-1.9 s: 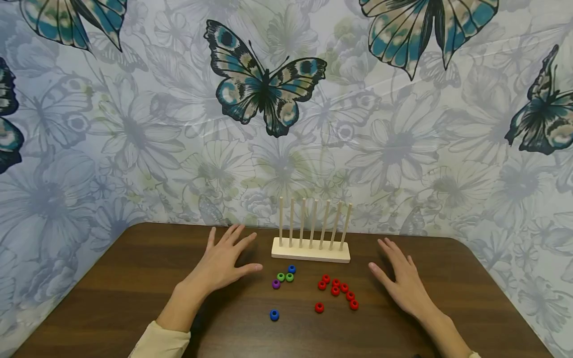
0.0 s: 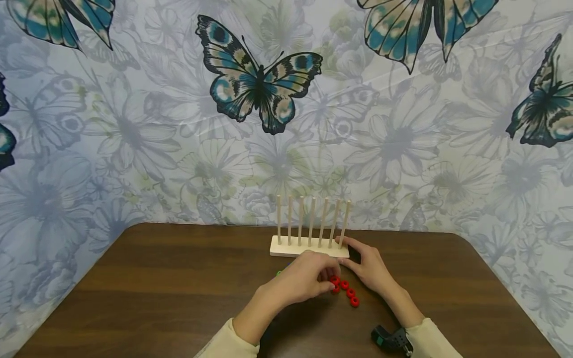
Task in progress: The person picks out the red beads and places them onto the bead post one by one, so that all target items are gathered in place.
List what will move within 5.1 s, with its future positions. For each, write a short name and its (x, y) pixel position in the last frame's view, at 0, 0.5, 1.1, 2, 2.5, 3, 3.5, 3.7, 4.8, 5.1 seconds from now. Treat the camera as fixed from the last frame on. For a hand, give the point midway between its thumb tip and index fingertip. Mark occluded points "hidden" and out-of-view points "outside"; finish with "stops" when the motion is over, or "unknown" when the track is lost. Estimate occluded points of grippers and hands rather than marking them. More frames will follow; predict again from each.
red bead: (333, 282) (337, 213) (338, 197) (329, 246) stops
red bead: (326, 277) (326, 277) (326, 277) (326, 277) (326, 277) (326, 277) (328, 277) (331, 279) (341, 234) (340, 206)
red bead: (322, 284) (322, 284) (322, 284) (322, 284) (322, 284) (322, 284) (317, 287) (313, 289) stops
left hand: (329, 284) (335, 216) (337, 197) (314, 203) (305, 217) (317, 249) (324, 278) (324, 281) (337, 237) (337, 207)

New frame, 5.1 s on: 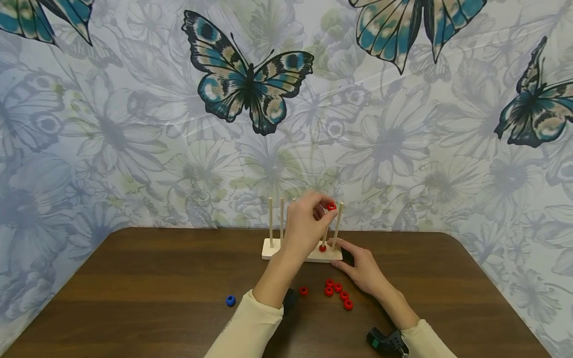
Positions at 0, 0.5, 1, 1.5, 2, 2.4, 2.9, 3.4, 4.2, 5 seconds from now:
red bead: (332, 208) (331, 200) (331, 201) (331, 201) (327, 225) (323, 245) stops
red bead: (304, 291) (304, 291) (304, 291) (304, 291) (304, 291) (304, 291) (304, 291) (304, 291) (306, 291) (326, 235)
left hand: (330, 209) (328, 200) (329, 200) (329, 199) (326, 200) (315, 204) (287, 224) (293, 263) (300, 294) (323, 235)

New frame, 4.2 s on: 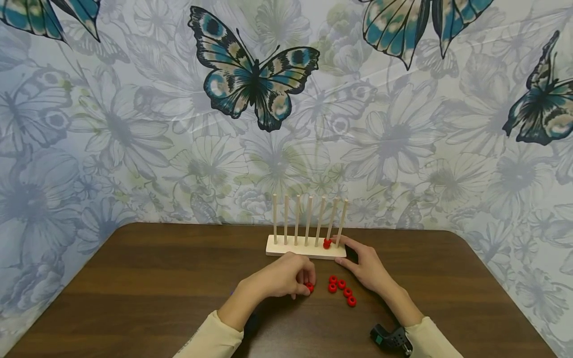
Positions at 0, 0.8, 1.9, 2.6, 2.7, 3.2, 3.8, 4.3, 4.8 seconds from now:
red bead: (310, 287) (331, 232) (335, 195) (328, 238) stops
left hand: (304, 290) (328, 232) (333, 193) (332, 194) (331, 194) (322, 220) (327, 258) (329, 280) (329, 275)

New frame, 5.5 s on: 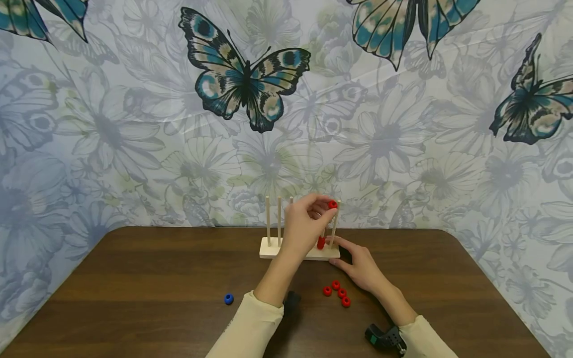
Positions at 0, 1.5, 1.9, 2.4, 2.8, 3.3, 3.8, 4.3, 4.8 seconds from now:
red bead: (332, 205) (323, 234) stops
red bead: (327, 291) (327, 291) (327, 291) (327, 291) (329, 293) (332, 282) (335, 248) (328, 198) (328, 198)
left hand: (328, 207) (306, 213) (303, 234) (321, 281) (324, 296) (327, 283) (332, 248) (326, 198) (326, 196)

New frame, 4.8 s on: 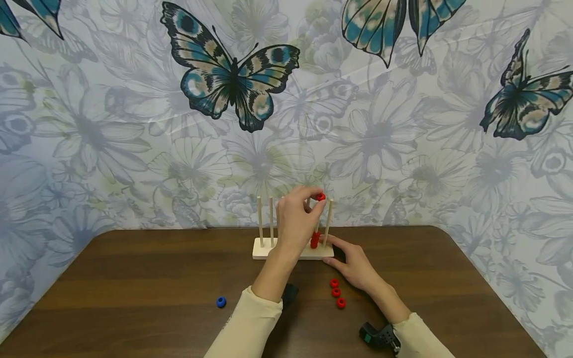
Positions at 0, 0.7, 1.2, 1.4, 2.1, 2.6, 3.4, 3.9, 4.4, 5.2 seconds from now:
red bead: (321, 197) (317, 230) stops
red bead: (334, 283) (334, 283) (334, 283) (334, 283) (335, 285) (331, 281) (331, 235) (321, 195) (321, 197) (318, 219)
left hand: (318, 196) (314, 200) (316, 228) (321, 241) (330, 286) (326, 283) (328, 236) (320, 195) (319, 195) (332, 239)

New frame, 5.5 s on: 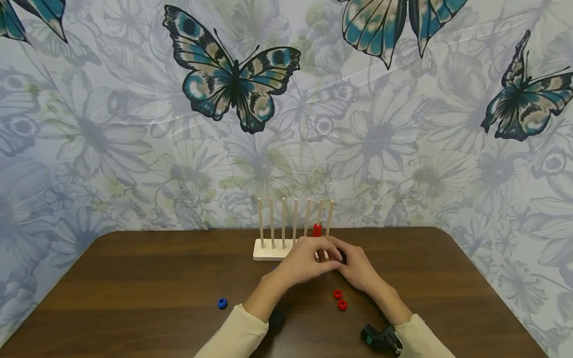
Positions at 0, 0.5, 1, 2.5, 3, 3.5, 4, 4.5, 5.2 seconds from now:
red bead: (338, 294) (338, 294) (338, 294) (321, 197) (318, 221) stops
left hand: (332, 263) (337, 291) (332, 297) (319, 196) (317, 193) (317, 223) (332, 270) (339, 310) (335, 295)

